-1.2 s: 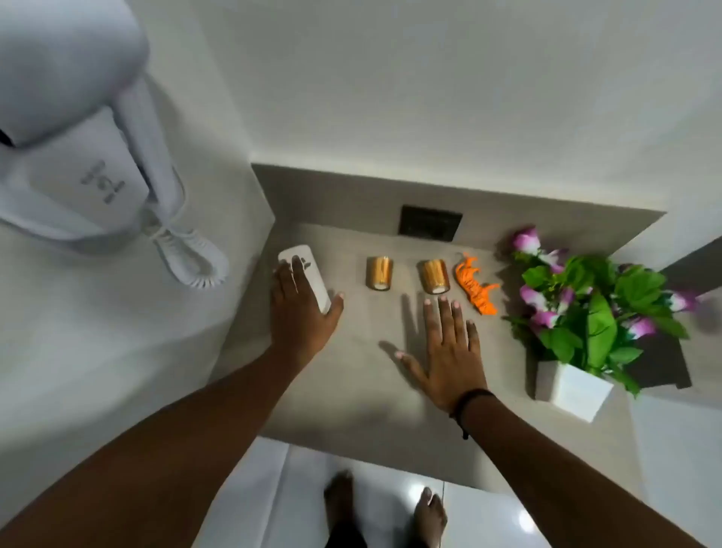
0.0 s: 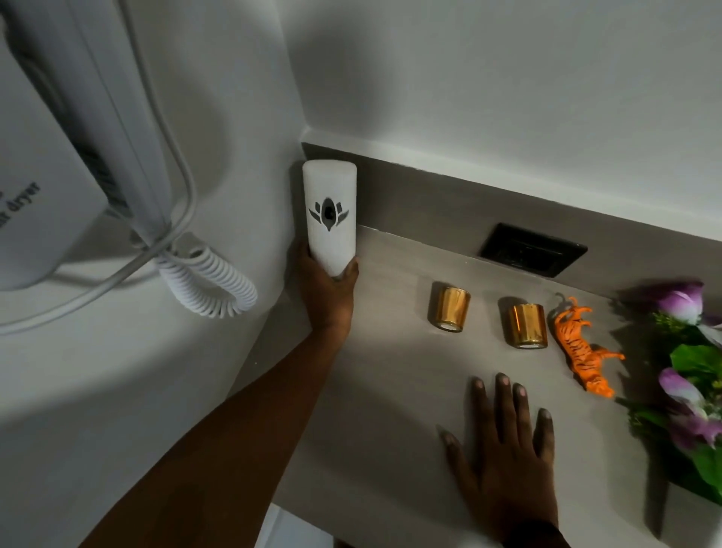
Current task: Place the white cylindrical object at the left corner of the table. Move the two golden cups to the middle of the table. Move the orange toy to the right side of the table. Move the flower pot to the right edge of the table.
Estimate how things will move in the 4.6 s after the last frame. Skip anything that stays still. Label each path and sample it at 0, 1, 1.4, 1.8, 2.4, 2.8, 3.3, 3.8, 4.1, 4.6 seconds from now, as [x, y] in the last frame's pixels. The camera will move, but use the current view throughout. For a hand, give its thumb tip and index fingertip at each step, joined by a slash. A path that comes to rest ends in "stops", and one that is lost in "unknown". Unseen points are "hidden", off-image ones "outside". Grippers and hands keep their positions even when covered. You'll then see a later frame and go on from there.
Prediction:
golden candle cup: [452, 308] [461, 307] [447, 274] stops
golden candle cup: [528, 325] [537, 326] [527, 306] stops
orange toy tiger: [582, 348] [582, 348] [582, 348] [582, 348] [605, 340] stops
white pot with purple flowers: [690, 424] [690, 424] [690, 424] [690, 424] [690, 424] outside outside outside outside outside
left hand: [360, 258]/[313, 242] [479, 312]/[443, 312] [464, 290]/[443, 269] [493, 388]/[455, 332] [499, 396]/[474, 332] [498, 398]/[471, 334] [495, 397]/[470, 335] [504, 408]/[505, 347] [504, 406]/[502, 344] [502, 405]/[500, 343]
right hand: [449, 431]/[483, 381] [512, 323]/[552, 325] [505, 312]/[533, 301] [560, 383]/[605, 381] [615, 367]/[615, 376] [683, 522]/outside [715, 425]/outside [708, 420]/outside [720, 377]/outside [580, 363]/[626, 368]

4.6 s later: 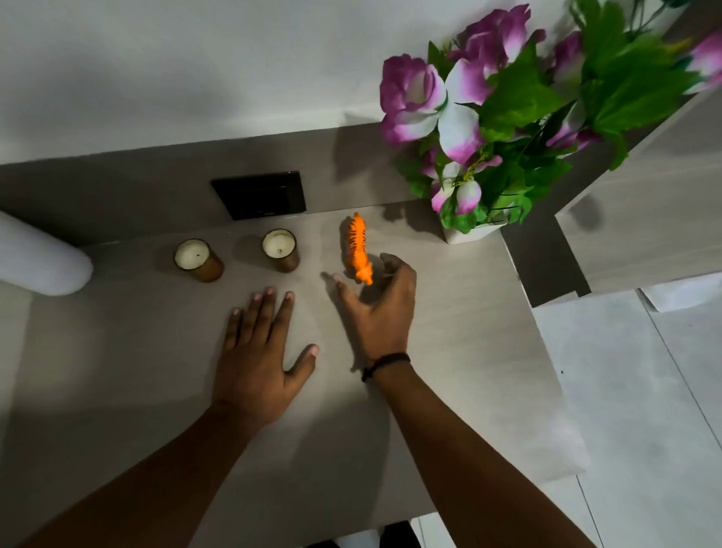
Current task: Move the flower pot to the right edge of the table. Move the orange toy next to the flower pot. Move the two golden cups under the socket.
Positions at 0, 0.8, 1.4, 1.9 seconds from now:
golden candle cup: [199, 260] [199, 260] [222, 245] [234, 234]
golden candle cup: [281, 250] [281, 250] [299, 235] [310, 225]
orange toy tiger: [360, 249] [382, 234] stops
left hand: [309, 347]/[284, 293] [286, 329]/[225, 295] [240, 248]/[207, 252] [252, 243]/[218, 244]
right hand: [333, 276]/[373, 261] [367, 244]/[414, 247] [289, 255]/[318, 240] [289, 242]/[323, 225]

